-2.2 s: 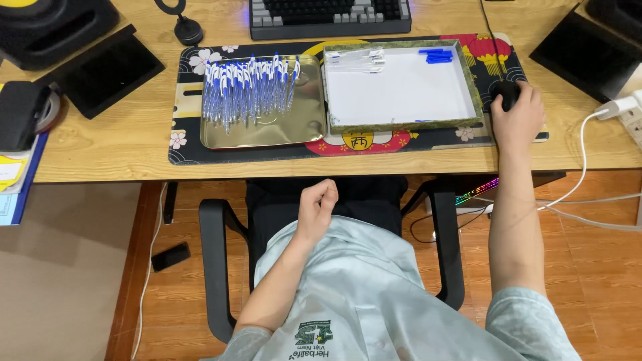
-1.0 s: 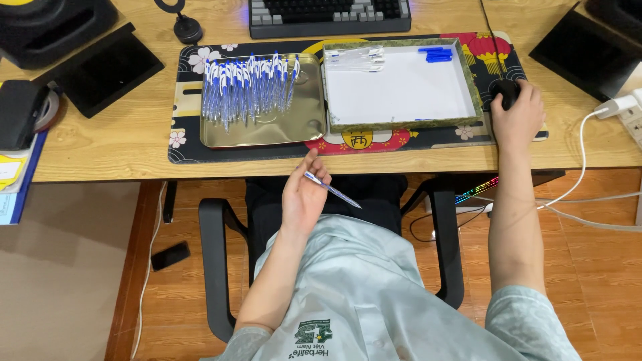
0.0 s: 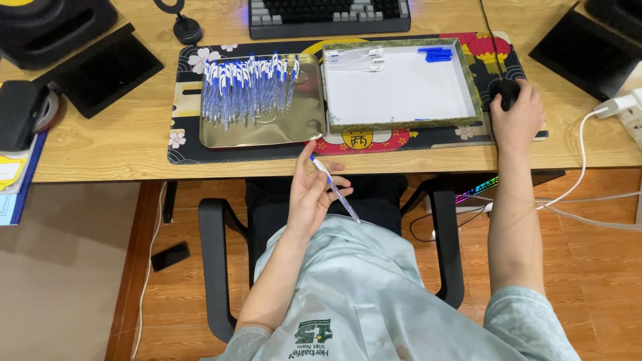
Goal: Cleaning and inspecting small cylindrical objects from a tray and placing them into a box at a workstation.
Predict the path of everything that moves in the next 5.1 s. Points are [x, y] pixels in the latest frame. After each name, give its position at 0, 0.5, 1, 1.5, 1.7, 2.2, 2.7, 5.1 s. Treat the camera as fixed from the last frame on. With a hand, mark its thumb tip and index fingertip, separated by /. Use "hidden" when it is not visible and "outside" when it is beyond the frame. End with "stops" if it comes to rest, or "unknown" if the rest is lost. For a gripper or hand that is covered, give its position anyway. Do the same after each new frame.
blue and white ballpoint pen: [335, 189] [333, 189] [331, 187] [330, 186] [320, 176] [256, 66] hidden hidden
left hand: [325, 171]/[315, 142] [318, 169]/[319, 151] [319, 169]/[316, 147] [316, 167]/[323, 156] [311, 158]/[313, 146] [263, 57]/[256, 63] [313, 49]/[314, 51] [357, 71]/[357, 62]
right hand: [500, 97]/[516, 83] [489, 97]/[511, 80] [493, 100]/[502, 82] [491, 97]/[498, 83] [491, 98]/[505, 75] [492, 97]/[507, 77] [490, 100]/[506, 78] [513, 292]/[541, 237]

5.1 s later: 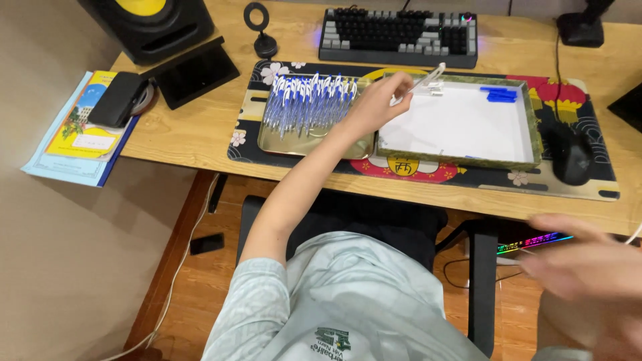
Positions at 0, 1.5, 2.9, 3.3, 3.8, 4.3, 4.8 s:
clear pen barrel with white clip: [417, 85] [357, 136] [364, 149] [363, 149] [364, 156] [367, 173] [378, 180]
left hand: [410, 100]/[412, 92] [361, 152]/[360, 128] [369, 165]/[369, 143] [368, 165]/[368, 144] [371, 163]/[380, 167] [380, 183]/[383, 178] [385, 186]/[387, 178]
right hand: [529, 338]/[559, 283] [390, 151]/[389, 141] [379, 143]/[380, 129] [384, 142]/[380, 130] [378, 170]/[374, 151] [384, 183]/[376, 168] [399, 173]/[396, 169]

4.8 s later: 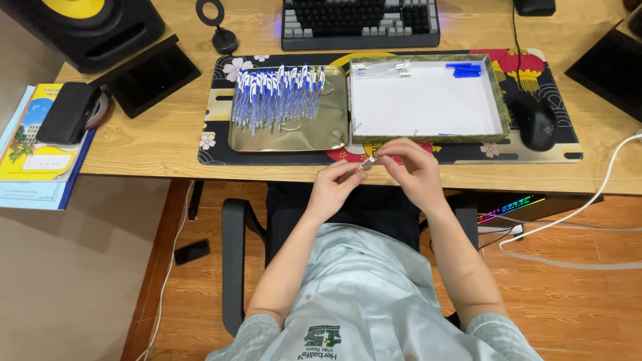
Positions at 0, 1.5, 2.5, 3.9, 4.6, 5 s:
clear pen barrel with white clip: [359, 168] [347, 162] [358, 167] [363, 185] [362, 156] [363, 154]
thin blue ink refill: hidden [456, 134] [394, 165] [397, 171] hidden hidden
left hand: [367, 173]/[368, 165] [350, 161]/[354, 162] [369, 174]/[368, 167] [367, 187]/[370, 178] [366, 158]/[371, 153] [368, 156]/[372, 153]
right hand: [379, 159]/[376, 155] [462, 130]/[457, 138] [390, 169]/[387, 165] [401, 166]/[408, 152] [466, 99]/[464, 80] [471, 88]/[472, 87]

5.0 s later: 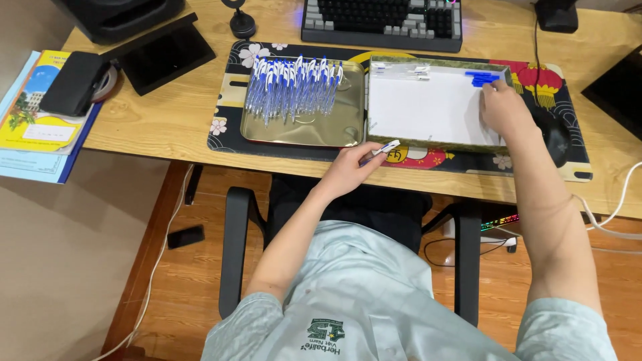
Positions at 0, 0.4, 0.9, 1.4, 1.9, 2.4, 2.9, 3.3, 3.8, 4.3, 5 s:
black computer mouse: [553, 138] [553, 138] [553, 138] [553, 138] [553, 138] [553, 138] [553, 138] [552, 133] [555, 132] [545, 127] [545, 129]
clear pen barrel with white clip: [377, 153] [376, 151] [371, 148] [376, 144] [390, 145] [391, 147] [372, 141] [374, 156] [371, 166] [362, 172] [363, 167]
blue pen plunger: hidden [483, 83] [473, 99] [429, 121] [428, 137] [423, 133] [378, 125] [369, 121] [364, 134] hidden hidden
left hand: [382, 156]/[387, 153] [381, 155]/[385, 154] [377, 152]/[384, 139] [383, 144]/[394, 126] [398, 148]/[408, 135] [398, 149]/[408, 136] [375, 143]/[375, 115] [376, 145]/[365, 108] [372, 149]/[366, 127] [358, 147]/[357, 135] [357, 144]/[359, 126]
right hand: [488, 98]/[488, 97] [489, 95]/[488, 97] [476, 105]/[473, 94] [428, 122]/[427, 105] [414, 143]/[413, 136] [424, 132]/[416, 129] [515, 107]/[510, 109] [548, 122]/[558, 114] [545, 125]/[566, 111] [534, 136]/[563, 114] [536, 135]/[559, 111]

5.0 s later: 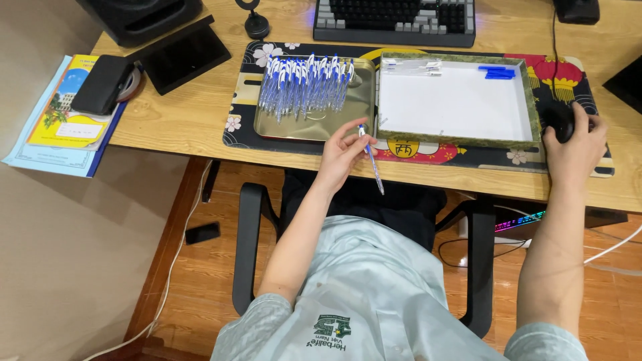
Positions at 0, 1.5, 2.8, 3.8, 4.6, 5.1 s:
clear pen barrel with white clip: [372, 161] [327, 66] hidden hidden hidden hidden
clear pen barrel with white clip: hidden hidden hidden [412, 78] [404, 110] [376, 114]
left hand: [367, 139]/[368, 121] [330, 56]/[325, 63] [312, 50]/[302, 42] [368, 117]/[373, 107] [380, 123]/[389, 109] [373, 121]/[371, 114]
right hand: [552, 129]/[576, 104] [549, 127]/[574, 106] [565, 100]/[587, 87] [427, 83]/[433, 81] [399, 117]/[394, 109] [388, 130]/[390, 120]

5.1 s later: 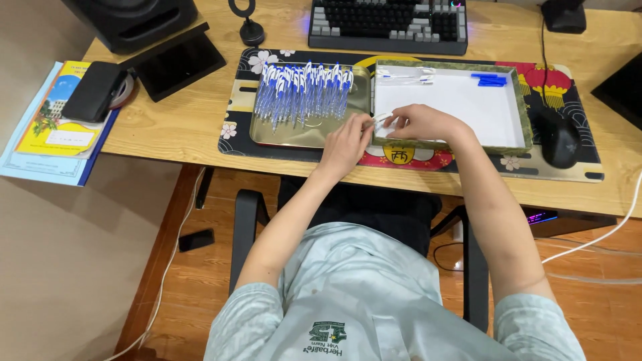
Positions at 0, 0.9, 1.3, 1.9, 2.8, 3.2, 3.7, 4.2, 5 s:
thin blue ink refill: hidden hidden hidden hidden hidden hidden hidden [481, 144] [439, 117]
right hand: [388, 139]/[390, 129] [380, 133]/[381, 117] [392, 129]/[389, 124] [396, 124]/[386, 117] [391, 120]/[384, 114] [387, 123]/[380, 110] [488, 142]/[483, 145] [487, 144]/[486, 147] [444, 119]/[437, 115]

